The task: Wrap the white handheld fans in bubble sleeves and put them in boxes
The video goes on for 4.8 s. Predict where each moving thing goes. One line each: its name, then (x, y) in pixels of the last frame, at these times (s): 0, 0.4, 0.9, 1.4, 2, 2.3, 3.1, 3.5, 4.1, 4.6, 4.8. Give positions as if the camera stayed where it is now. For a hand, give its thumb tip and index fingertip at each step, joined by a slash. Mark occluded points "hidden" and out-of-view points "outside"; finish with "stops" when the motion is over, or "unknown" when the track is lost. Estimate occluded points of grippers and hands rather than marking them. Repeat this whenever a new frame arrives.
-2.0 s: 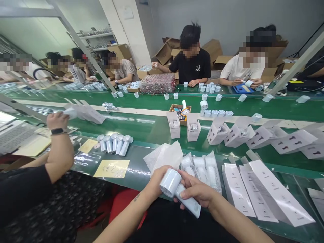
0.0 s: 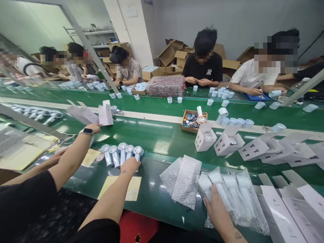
white handheld fan: (144, 160) (206, 193) (246, 222) (256, 227) (228, 234) (233, 237) (235, 239) (205, 208) (194, 194) (193, 184) (192, 181)
white handheld fan: (129, 152) (129, 152) (129, 152) (129, 152) (129, 152) (129, 152) (129, 152) (129, 152) (143, 160) (199, 197) (203, 215)
bubble sleeve: (186, 181) (186, 181) (194, 182) (189, 182) (193, 185) (206, 182) (223, 212) (205, 208) (194, 194) (193, 184) (192, 181)
bubble sleeve: (170, 175) (170, 175) (170, 175) (170, 175) (170, 175) (170, 175) (170, 175) (170, 175) (170, 175) (177, 177) (175, 179)
right hand: (204, 199)/(210, 185) (205, 183)/(200, 183) (236, 205)/(233, 206) (245, 210)/(240, 207) (224, 233)/(212, 220) (224, 230)/(215, 212) (252, 231)/(259, 240) (212, 217)/(199, 219) (186, 197)/(188, 187) (194, 190)/(193, 188) (199, 213)/(194, 197)

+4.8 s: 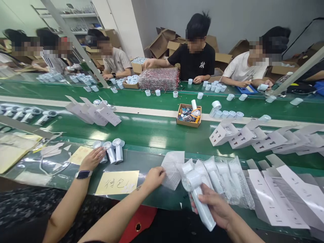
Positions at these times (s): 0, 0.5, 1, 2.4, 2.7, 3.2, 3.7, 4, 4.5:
white handheld fan: (198, 198) (200, 205) (207, 202) (230, 167) (219, 155) (213, 121) (218, 126) (220, 128) (222, 131)
bubble sleeve: (172, 169) (186, 175) (217, 203) (238, 170) (227, 157) (221, 121) (223, 126) (224, 128) (225, 130)
small white box: (296, 189) (296, 189) (296, 189) (296, 189) (282, 181) (223, 134) (212, 133) (215, 136) (218, 134)
left hand: (165, 173)/(166, 176) (184, 184)/(181, 186) (212, 200)/(207, 203) (248, 190)/(225, 164) (233, 165)/(216, 151) (225, 124)/(211, 121) (221, 135)/(223, 134) (224, 130)/(228, 125) (221, 132)/(223, 134)
right hand: (195, 195)/(190, 182) (203, 209)/(193, 189) (227, 213)/(234, 219) unknown

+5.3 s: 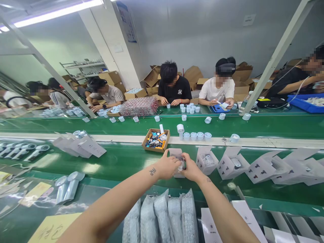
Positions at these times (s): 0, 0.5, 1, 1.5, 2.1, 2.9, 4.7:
white handheld fan: (178, 164) (181, 161) (183, 158) (183, 158) (183, 158) hidden hidden
bubble sleeve: (178, 164) (181, 161) (183, 158) (183, 158) (183, 158) hidden hidden
bubble-wrapped fan: (189, 217) (189, 217) (193, 219) (192, 210) (152, 230) (198, 210) hidden
small white box: (177, 164) (175, 161) (200, 184) stops
small white box: (210, 227) (210, 227) outside outside (206, 220) (201, 224) (166, 160)
small white box: outside outside outside outside outside outside (200, 209)
left hand: (176, 169)/(180, 165) (171, 162)/(177, 158) outside/(195, 217) outside/(201, 216) (153, 239)/(154, 223) (211, 210)/(205, 200) (167, 160)/(166, 156)
right hand: (180, 171)/(180, 156) (181, 166)/(180, 150) outside/(204, 208) (225, 234)/(223, 204) (213, 230)/(213, 198) (198, 228)/(203, 201) (203, 220)/(203, 203)

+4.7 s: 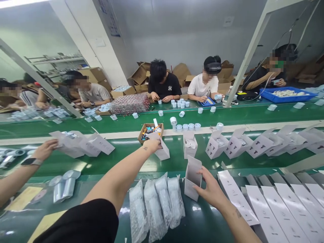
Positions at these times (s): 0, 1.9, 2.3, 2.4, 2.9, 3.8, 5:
white handheld fan: (138, 213) (138, 213) (138, 213) (138, 213) (138, 213) (135, 213) (49, 171)
bubble sleeve: (138, 213) (138, 213) (138, 213) (138, 213) (138, 213) (135, 213) (49, 171)
bubble-wrapped fan: (176, 200) (176, 200) (173, 178) (169, 172) (187, 176) (190, 178) hidden
small white box: (161, 148) (167, 145) stops
small white box: (193, 180) hidden (198, 180) (191, 177) (190, 188) (187, 177) (159, 152)

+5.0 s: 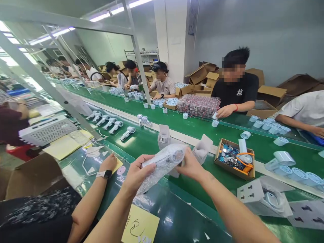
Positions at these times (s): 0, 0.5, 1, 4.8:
white handheld fan: (159, 165) (198, 203) (221, 224) hidden
bubble sleeve: (159, 165) (198, 203) (221, 224) hidden
small white box: (177, 165) (201, 217) (221, 229) hidden
left hand: (156, 164)/(155, 159) (199, 200)/(195, 197) (215, 212)/(215, 209) unknown
right hand: (178, 170)/(177, 156) (203, 225)/(200, 198) (225, 241)/(220, 211) unknown

